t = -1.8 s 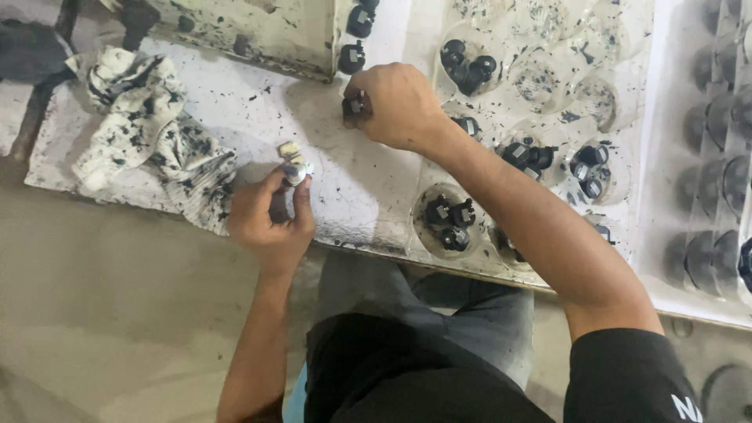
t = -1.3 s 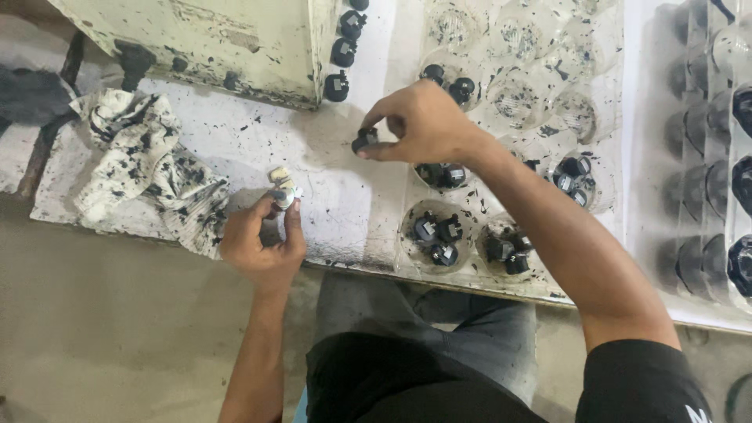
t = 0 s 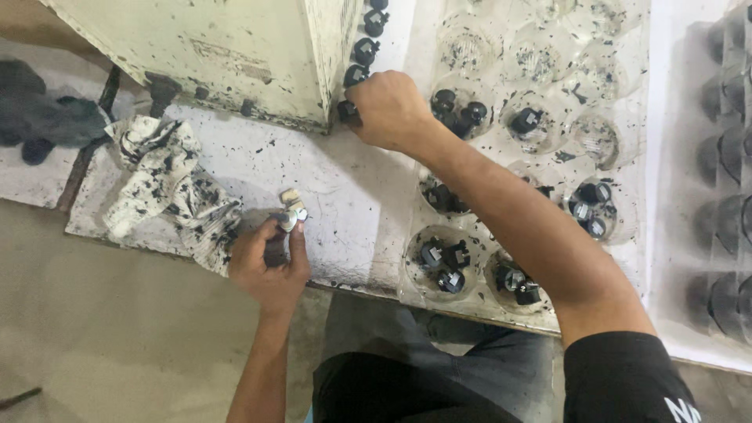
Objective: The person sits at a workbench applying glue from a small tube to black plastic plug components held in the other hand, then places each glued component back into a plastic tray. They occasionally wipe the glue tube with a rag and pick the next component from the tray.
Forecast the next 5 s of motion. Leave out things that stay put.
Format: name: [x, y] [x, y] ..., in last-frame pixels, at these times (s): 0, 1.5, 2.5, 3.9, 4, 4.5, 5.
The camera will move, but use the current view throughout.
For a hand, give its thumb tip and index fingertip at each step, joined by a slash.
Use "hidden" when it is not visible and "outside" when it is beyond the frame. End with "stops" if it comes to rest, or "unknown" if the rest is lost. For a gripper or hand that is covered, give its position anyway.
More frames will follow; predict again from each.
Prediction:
small glue tube: [290, 217] [288, 225] [286, 227] [286, 230] [286, 230] [289, 231] [292, 233]
black plastic plug component: [348, 112] [350, 134] [558, 129] [535, 137] [534, 138] [541, 138] [541, 138]
right hand: [352, 123]/[362, 109] [359, 137]/[354, 123] [551, 143]/[568, 127] [512, 133]/[538, 114] [516, 134]/[539, 117] [494, 97]/[519, 71] [355, 93]/[364, 68]

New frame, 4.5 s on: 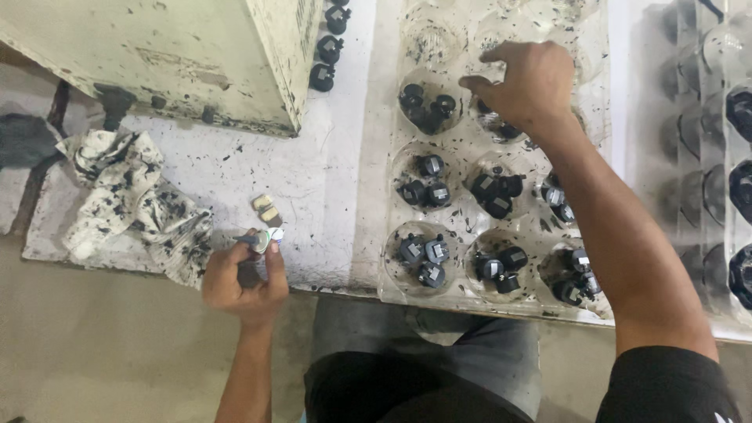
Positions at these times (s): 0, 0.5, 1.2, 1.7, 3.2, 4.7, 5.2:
black plastic plug component: [322, 78] [322, 78] [485, 96] [500, 123] hidden [488, 125] [488, 125]
black plastic plug component: [329, 48] [329, 48] [329, 48] [329, 48] [354, 57] [557, 112] [557, 112]
right hand: [462, 88]/[485, 61] [322, 92]/[330, 65] [489, 114]/[488, 77] [495, 138]/[482, 117] [345, 67]/[353, 55] unknown

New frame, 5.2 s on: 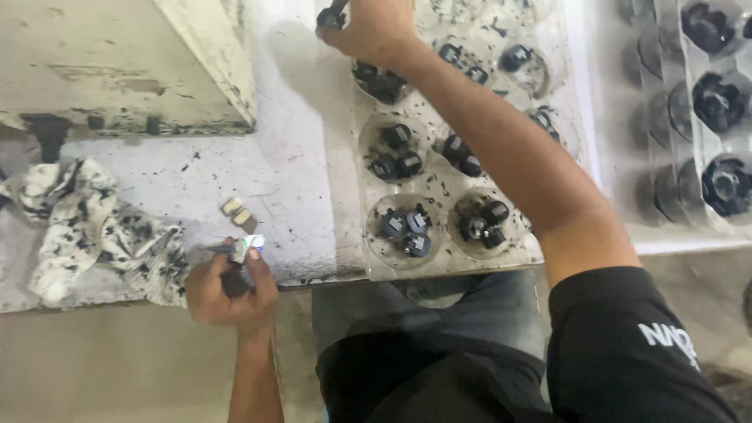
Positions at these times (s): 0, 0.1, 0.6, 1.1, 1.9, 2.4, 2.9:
black plastic plug component: hidden hidden [383, 65] [383, 65] [390, 47] [547, 39] hidden

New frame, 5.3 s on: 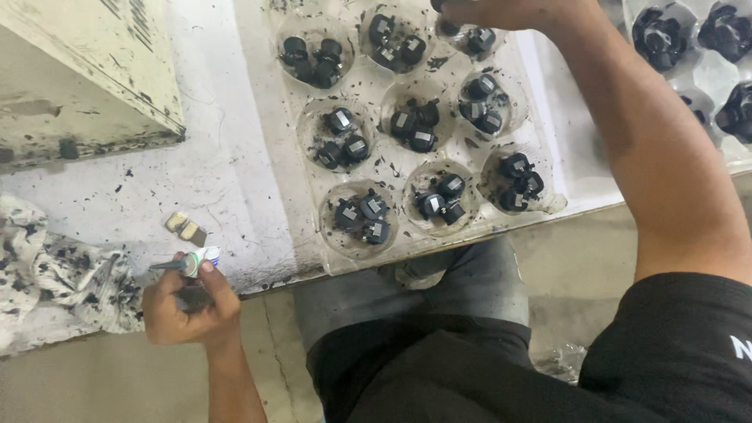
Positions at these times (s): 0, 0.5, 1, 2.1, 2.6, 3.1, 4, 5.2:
small glue tube: [197, 261] [191, 258] [189, 260] [181, 264] [166, 257] [303, 277] [317, 251] [329, 267]
stained white rag: [59, 273] [59, 273] [59, 273] [59, 273] [59, 273] [59, 273] [59, 273] [232, 258]
black plastic plug component: hidden [467, 23] [451, 29] hidden [467, 37] [467, 37] [467, 37] hidden
left hand: [204, 262]/[184, 265] [197, 255]/[183, 265] [195, 258]/[179, 269] [188, 264]/[171, 280] [178, 264]/[161, 276] [286, 278]/[272, 275] [142, 330]/[89, 327] [295, 278]/[280, 254]

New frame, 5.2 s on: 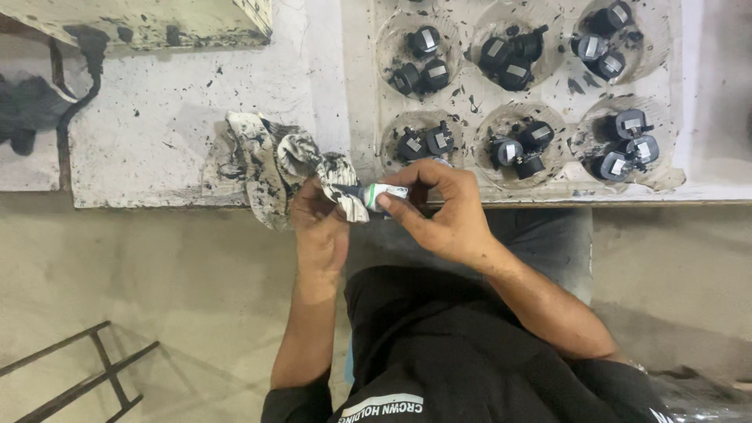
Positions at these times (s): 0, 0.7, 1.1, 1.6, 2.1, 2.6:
small glue tube: [381, 195] [367, 226] [376, 230] [380, 224] [376, 226] [393, 232]
stained white rag: [294, 168] [302, 181] [316, 182] [315, 185] [318, 191] [327, 189]
left hand: [347, 200]/[338, 175] [333, 222]/[317, 212] [343, 222]/[330, 214] [353, 230]/[336, 229] [348, 238]/[333, 234] [359, 231]/[343, 223]
right hand: [385, 198]/[389, 187] [376, 246]/[391, 224] [379, 242]/[397, 232] [387, 227]/[395, 218] [388, 233]/[389, 218] [399, 237]/[406, 226]

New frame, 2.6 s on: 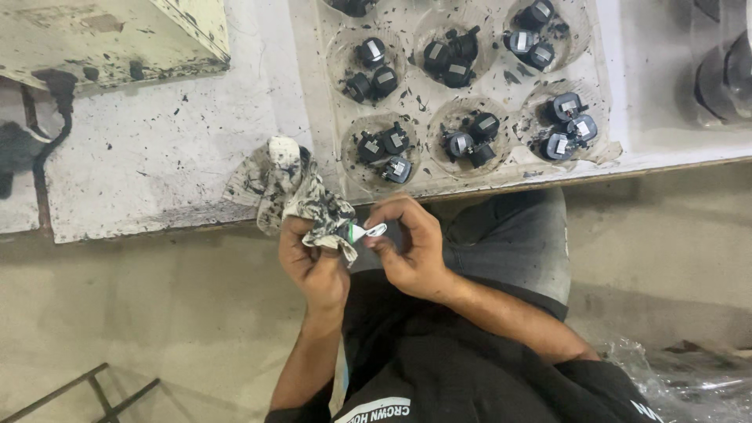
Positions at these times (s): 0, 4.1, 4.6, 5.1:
small glue tube: [363, 231] [570, 190] [569, 201] [553, 194]
stained white rag: [296, 197] [207, 93] stops
left hand: [331, 234]/[316, 229] [345, 12]/outside outside unknown
right hand: [369, 236]/[374, 224] [573, 200]/[600, 189] [574, 212]/[596, 192] [556, 207]/[580, 194]

